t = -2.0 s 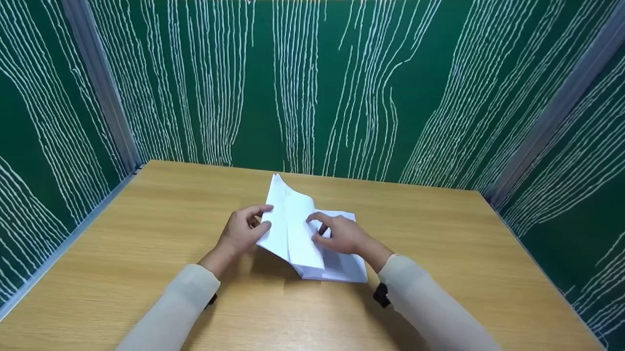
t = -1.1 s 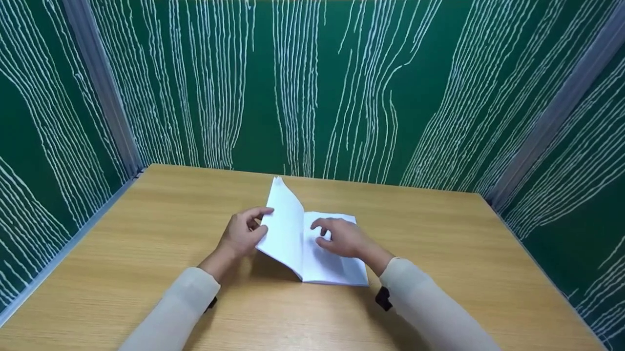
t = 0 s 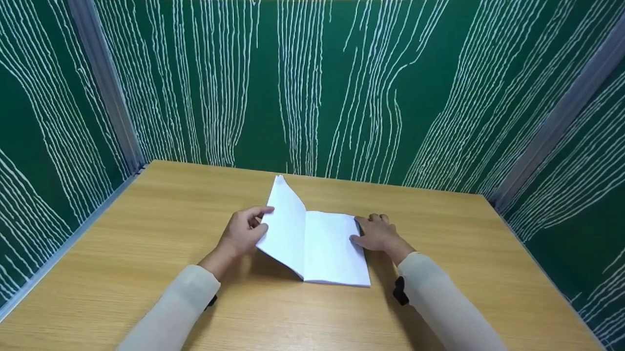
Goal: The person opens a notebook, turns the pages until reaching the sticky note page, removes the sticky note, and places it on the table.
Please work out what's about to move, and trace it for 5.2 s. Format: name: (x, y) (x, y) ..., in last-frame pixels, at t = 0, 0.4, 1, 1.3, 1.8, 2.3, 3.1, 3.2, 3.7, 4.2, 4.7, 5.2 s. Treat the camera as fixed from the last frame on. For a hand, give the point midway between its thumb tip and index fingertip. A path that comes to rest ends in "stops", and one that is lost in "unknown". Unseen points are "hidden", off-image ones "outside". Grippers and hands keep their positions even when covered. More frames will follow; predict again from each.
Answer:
right hand: (365, 225) (364, 226) (366, 225) (367, 225) (366, 223) (361, 217) (336, 219) (334, 221) (324, 229) (315, 232) (323, 232) (353, 224)

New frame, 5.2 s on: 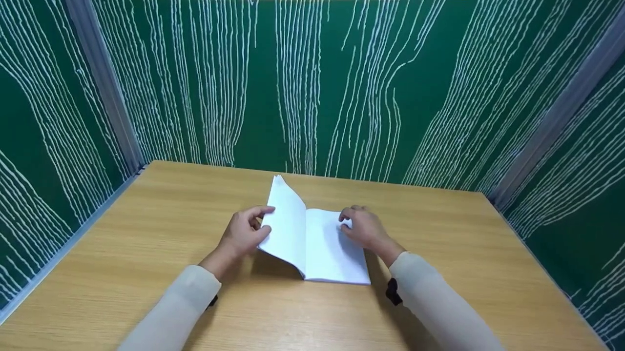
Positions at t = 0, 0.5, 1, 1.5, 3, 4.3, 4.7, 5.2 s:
right hand: (352, 222) (364, 220) (366, 220) (365, 220) (367, 212) (345, 222) (334, 226) (324, 230)

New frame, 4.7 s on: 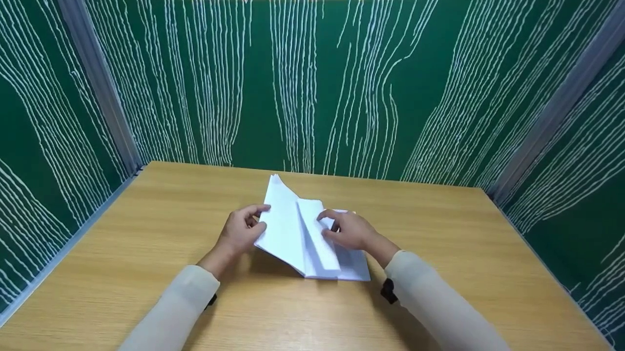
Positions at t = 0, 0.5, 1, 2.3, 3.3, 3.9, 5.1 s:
right hand: (333, 225) (323, 228) (314, 237) (361, 222) stops

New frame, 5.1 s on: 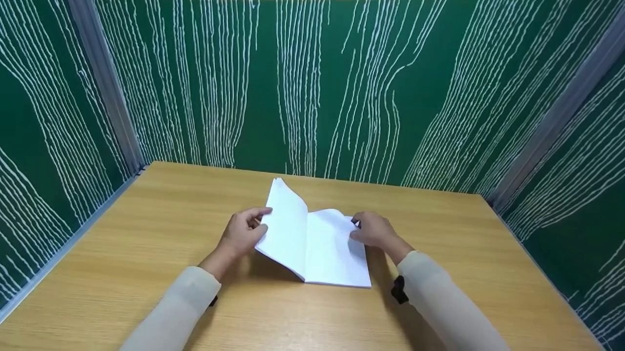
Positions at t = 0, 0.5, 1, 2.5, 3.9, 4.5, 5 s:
right hand: (362, 228) (372, 211) (360, 219) (329, 232) (313, 236) (338, 222) (355, 220)

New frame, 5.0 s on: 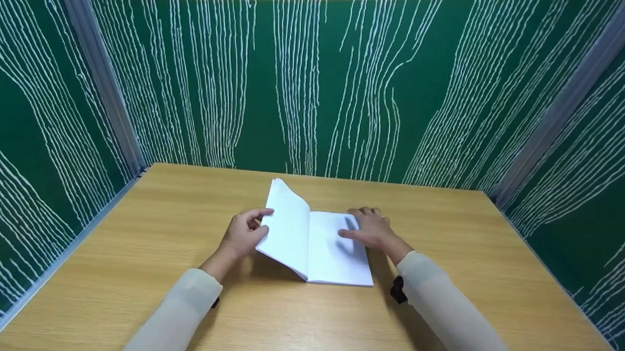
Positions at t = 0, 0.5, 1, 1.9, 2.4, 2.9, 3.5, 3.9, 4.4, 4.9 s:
right hand: (356, 219) (363, 224) (362, 226) (367, 221) (370, 219) (365, 217) (354, 218) (349, 221) (336, 227) (327, 234)

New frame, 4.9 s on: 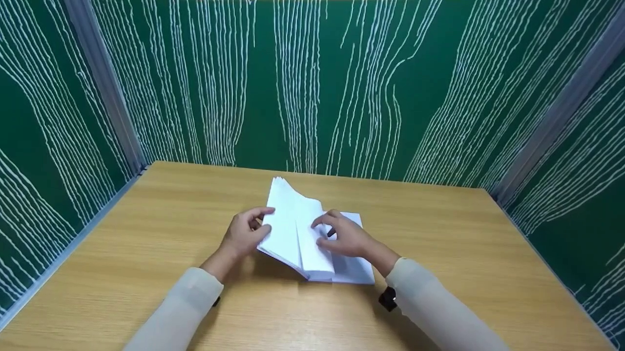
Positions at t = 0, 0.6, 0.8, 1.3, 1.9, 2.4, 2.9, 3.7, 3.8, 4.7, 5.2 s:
right hand: (327, 232) (317, 237) (320, 237) (356, 218) (369, 219) (369, 218) (370, 217) (368, 218) (368, 219) (367, 213) (361, 214)

